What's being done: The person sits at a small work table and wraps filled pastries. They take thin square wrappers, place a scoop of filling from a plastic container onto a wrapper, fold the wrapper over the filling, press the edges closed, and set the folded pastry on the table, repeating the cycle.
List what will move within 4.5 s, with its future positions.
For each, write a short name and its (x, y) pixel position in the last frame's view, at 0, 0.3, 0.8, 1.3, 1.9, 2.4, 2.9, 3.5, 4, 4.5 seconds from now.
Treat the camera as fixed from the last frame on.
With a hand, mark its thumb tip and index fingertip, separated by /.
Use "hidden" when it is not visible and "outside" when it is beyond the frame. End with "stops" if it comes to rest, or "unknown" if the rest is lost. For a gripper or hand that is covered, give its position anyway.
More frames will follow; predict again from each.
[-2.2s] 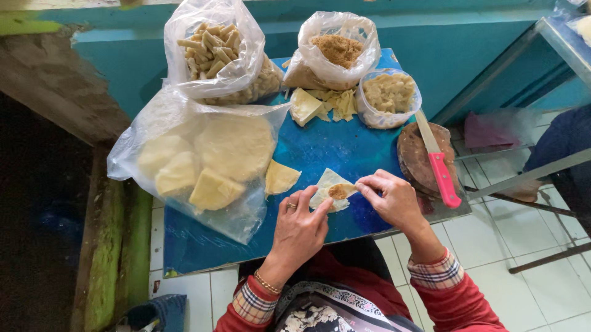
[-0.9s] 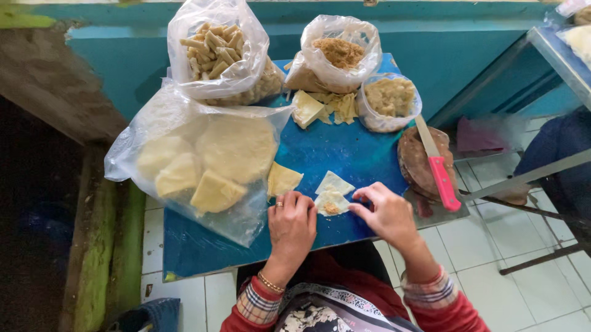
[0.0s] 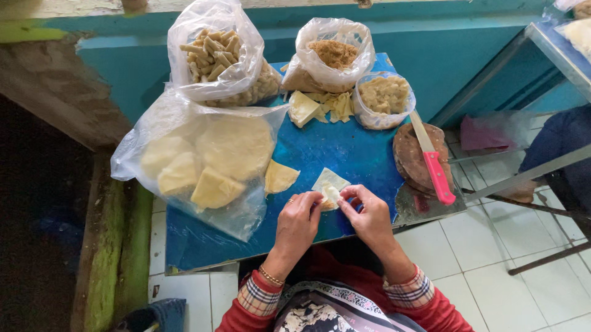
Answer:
thin pastry wrapper: (330, 198) (328, 197) (328, 198) (329, 204) (332, 209) stops
left hand: (321, 203)/(319, 198) (323, 211)/(323, 206) (323, 204)/(322, 203) (325, 206)/(318, 199) (328, 213)/(325, 213) stops
right hand: (339, 202)/(342, 195) (334, 215)/(334, 200) (332, 208)/(333, 204) (337, 216)/(332, 207) (336, 215)/(338, 210) (341, 210)/(338, 203) (335, 199)/(338, 197) (335, 201)/(337, 200) stops

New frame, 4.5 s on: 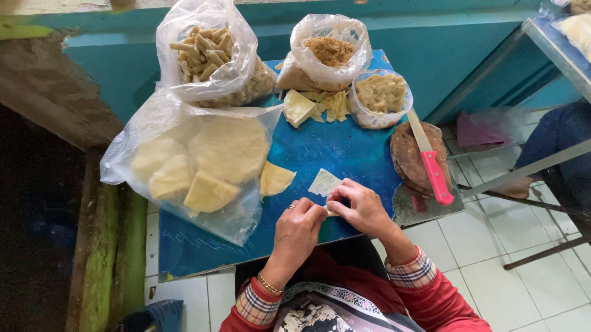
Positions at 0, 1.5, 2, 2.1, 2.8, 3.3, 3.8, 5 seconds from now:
left hand: (323, 216)/(322, 215) (322, 216)/(322, 215) (326, 211)/(322, 208) (325, 213)/(323, 203) (316, 205)/(319, 197) (325, 211)/(326, 200) (325, 211)/(325, 204) (318, 196)/(327, 181)
right hand: (330, 204)/(331, 200) (317, 199)/(328, 194) (333, 216)/(336, 210) (333, 209)/(335, 204) (316, 122)/(317, 120) (346, 67)/(353, 59) (336, 64)/(338, 62) (340, 173)/(342, 172)

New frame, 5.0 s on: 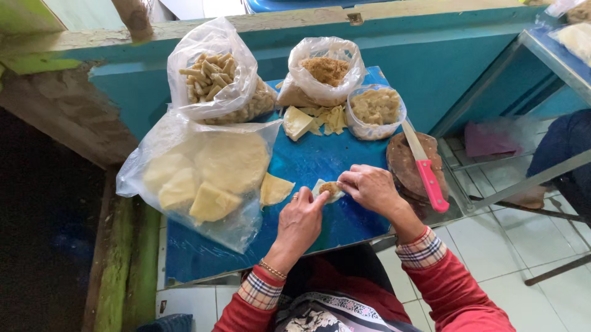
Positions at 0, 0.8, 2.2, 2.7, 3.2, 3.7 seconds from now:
small filling spoon: (333, 188) (348, 138) hidden hidden hidden hidden
left hand: (319, 206)/(327, 192) (317, 210)/(323, 196) (319, 196)/(314, 196) (319, 199)/(316, 193) stops
right hand: (340, 184)/(343, 183) (360, 136)/(356, 135) (339, 192)/(343, 184) (337, 193)/(340, 184) (338, 190)/(341, 185) (329, 202)/(330, 190)

